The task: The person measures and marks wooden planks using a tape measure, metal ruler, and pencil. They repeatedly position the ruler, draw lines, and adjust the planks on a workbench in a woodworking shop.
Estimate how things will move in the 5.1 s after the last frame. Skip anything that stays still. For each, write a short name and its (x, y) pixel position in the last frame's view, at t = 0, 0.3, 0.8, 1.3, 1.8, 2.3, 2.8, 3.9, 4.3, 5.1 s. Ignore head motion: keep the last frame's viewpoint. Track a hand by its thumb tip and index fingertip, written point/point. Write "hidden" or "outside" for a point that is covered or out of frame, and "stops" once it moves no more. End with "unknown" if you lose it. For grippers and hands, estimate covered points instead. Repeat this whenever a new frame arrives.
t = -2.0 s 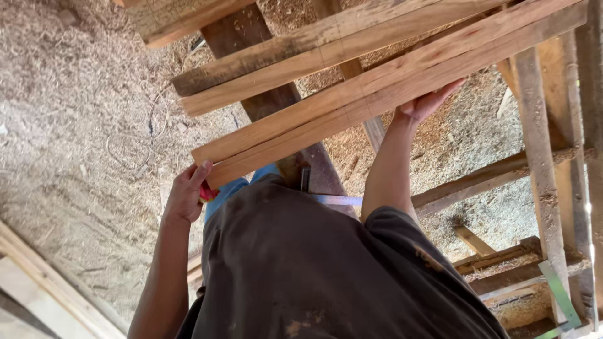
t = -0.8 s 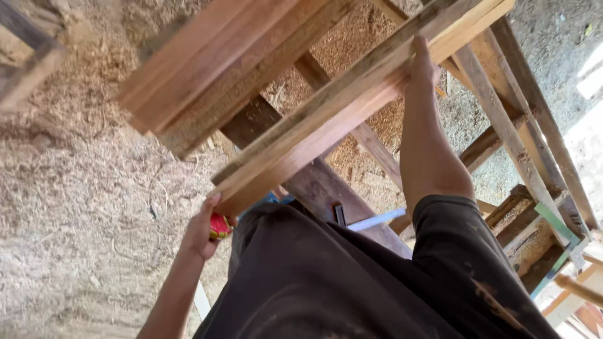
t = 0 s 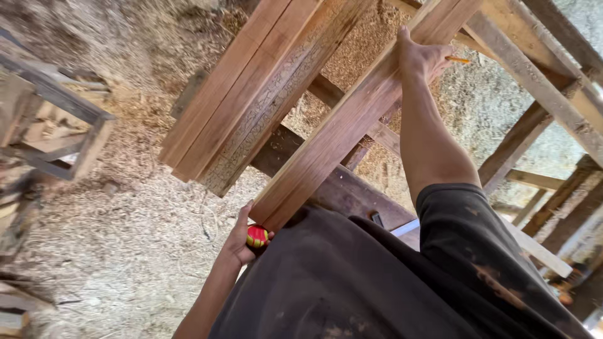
red and yellow tape measure: (256, 236) (250, 234) (243, 250) (360, 232) (400, 246) (391, 245) stops
metal try square ruler with black handle: (396, 229) (396, 229) (423, 237) (429, 260) (456, 284) (455, 297) (422, 331) (390, 331) (407, 328) (392, 312)
yellow pencil: (458, 60) (460, 75) (402, 227) (416, 236) (459, 262) (459, 273) (433, 310) (405, 326) (424, 323) (401, 326)
reddish wooden plank: (358, 117) (360, 116) (326, 160) (326, 160) (326, 160) (363, 122) (371, 111) (376, 109) (398, 98) (418, 70)
reddish wooden plank: (347, 105) (351, 107) (321, 160) (321, 160) (321, 160) (363, 120) (379, 102) (386, 106) (411, 91) (439, 61)
left hand: (248, 203)/(265, 216) (240, 200)/(266, 218) (269, 248)/(260, 244) (372, 243)/(370, 219) (403, 262)/(419, 236) (371, 147)/(338, 103) (377, 141)/(357, 87) (371, 142)/(362, 89) (408, 118)/(393, 58) (412, 102)/(414, 35)
right hand: (400, 33)/(443, 47) (411, 47)/(449, 59) (383, 252)/(390, 228) (392, 257)/(404, 250) (426, 276)/(440, 270) (426, 280)/(436, 278) (401, 302)/(410, 305) (385, 305)/(387, 312) (398, 304)/(403, 311) (383, 303)/(383, 312)

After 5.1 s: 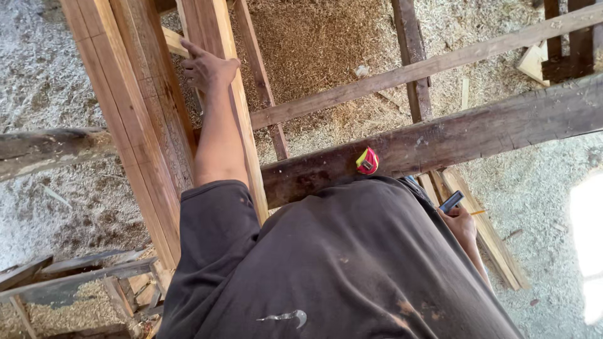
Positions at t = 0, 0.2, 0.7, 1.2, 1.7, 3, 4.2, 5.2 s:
metal try square ruler with black handle: (454, 209) (463, 202) (461, 213) (561, 178) (585, 197) (574, 150) (579, 173) (574, 135)
yellow pencil: (476, 213) (485, 210) (484, 219) (590, 159) outside outside (593, 162) outside
reddish wooden plank: (213, 42) (212, 62) (215, 79) (377, 107) (469, 106) (499, 95) (486, 140) (486, 140)
reddish wooden plank: (195, 30) (195, 53) (195, 76) (353, 89) (449, 91) (457, 98) stops
left hand: (238, 62)/(172, 36) (248, 77)/(178, 62) (250, 118)/(196, 95) (378, 142)/(370, 81) (442, 118)/(478, 70) (466, 88)/(491, 70) (556, 167)/(559, 153) (559, 123)/(553, 108)
right hand: (436, 208)/(450, 214) (443, 201)/(457, 209) (443, 210)/(454, 217) (528, 161)/(551, 161) (552, 186)/(567, 187) (555, 164)/(572, 160) (587, 160)/(566, 164) (599, 136)/(601, 133)

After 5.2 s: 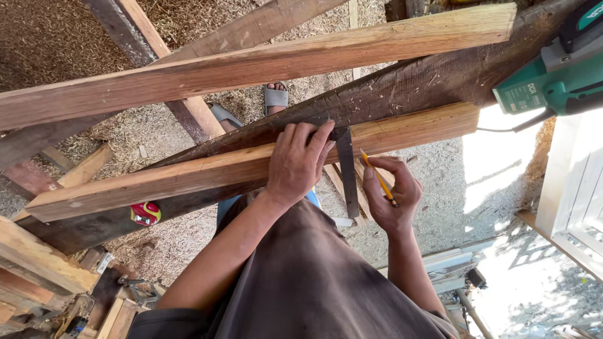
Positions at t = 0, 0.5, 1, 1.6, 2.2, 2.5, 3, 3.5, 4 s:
metal try square ruler with black handle: (346, 165) (350, 163) (352, 164) (375, 161) stops
yellow pencil: (379, 178) (372, 169) (372, 171) (403, 170) (400, 165) (400, 184) (398, 175) (395, 166) (391, 198)
left hand: (333, 146)/(328, 123) (336, 145)/(335, 118) (339, 146)/(337, 119) (361, 142)/(362, 115) (365, 141)/(367, 113) (365, 140)/(367, 112) (359, 137)/(355, 117) (359, 138)/(355, 117) (366, 136)/(361, 111)
right hand: (371, 168)/(373, 163) (366, 160)/(367, 155) (366, 164)/(367, 161) (395, 155)/(397, 150) (393, 155)/(395, 149) (392, 171)/(392, 170) (390, 164)/(392, 158) (386, 156)/(389, 149) (381, 183)/(377, 174)

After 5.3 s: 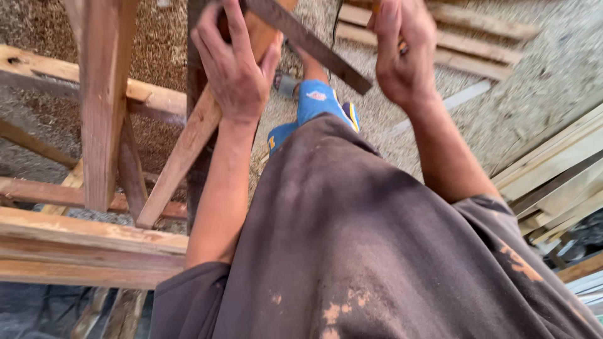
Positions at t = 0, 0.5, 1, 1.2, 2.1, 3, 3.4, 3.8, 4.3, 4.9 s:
red and yellow tape measure: (217, 195) (217, 195) (217, 195) (217, 195) (217, 195) (217, 195) (218, 197) (195, 216) (159, 243) (156, 230)
metal try square ruler with black handle: (301, 40) (319, 47) (313, 30) (295, 9) outside outside outside stops
yellow pencil: (391, 33) (363, 39) hidden hidden (329, 49) (240, 127) (213, 152) (205, 178) outside (230, 68)
reddish wooden plank: (205, 118) (200, 118) (201, 118) (250, 12) (219, 40) (209, 96) stops
left hand: (280, 39)/outside (268, 38)/(225, 2) (275, 32)/outside (272, 33)/outside (213, 126)/(190, 113) (213, 202)/(189, 213) (223, 198)/(207, 188) (200, 219)/(192, 208) (167, 235)/(166, 240) (163, 224)/(161, 228)
right hand: (384, 4)/(364, 8) (331, 42)/(345, 53) unknown

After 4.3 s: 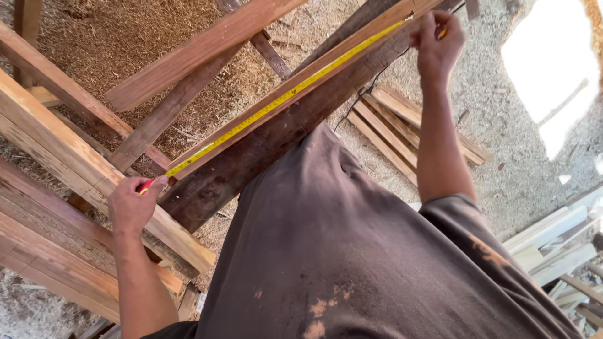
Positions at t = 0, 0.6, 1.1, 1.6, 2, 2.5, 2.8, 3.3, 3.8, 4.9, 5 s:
red and yellow tape measure: (144, 187) (153, 172) (162, 167) (157, 169) (153, 174) (150, 170) (149, 174) stops
yellow pencil: (441, 33) (383, 50) (395, 33) (388, 37) (383, 40) (259, 94) (185, 154) (183, 161) (196, 158) (180, 167) (180, 167)
left hand: (166, 180)/(151, 190) (173, 166)/(157, 174) (184, 160)/(166, 168) (173, 162)/(160, 167) (167, 166)/(152, 175) (164, 164)/(150, 171) (162, 166)/(148, 176) (159, 165)/(144, 172) (163, 174)/(149, 174) (161, 168)/(145, 175) (162, 168)/(147, 176)
right hand: (423, 16)/(425, 19) (352, 65)/(370, 32) (358, 54)/(383, 18) (354, 53)/(373, 20) (366, 53)/(382, 13) (254, 79)/(243, 92) (176, 161)/(176, 159) (174, 164)/(177, 161) (189, 161)/(189, 157) (174, 169)/(171, 166) (174, 169)/(171, 167)

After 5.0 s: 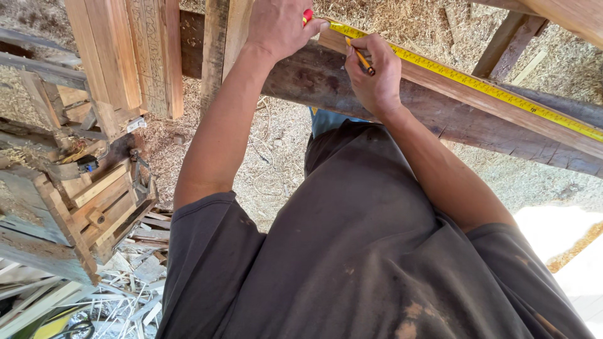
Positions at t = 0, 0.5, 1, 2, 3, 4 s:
red and yellow tape measure: (307, 17) (305, 14) (306, 14) (333, 83) (330, 77) (330, 77)
yellow pencil: (360, 57) (387, 67) (384, 65) hidden (425, 43) (410, 56)
reddish wooden plank: (476, 98) (476, 98) (476, 98) (476, 98) (513, 101) (488, 111)
left hand: (329, 26)/(304, 14) (330, 24)/(304, 10) (329, 23)/(304, 12) (357, 109)/(346, 75) (386, 73)/(388, 74) (376, 76)/(380, 85)
right hand: (351, 50)/(355, 46) (377, 58)/(378, 58) (377, 57)/(380, 55) unknown

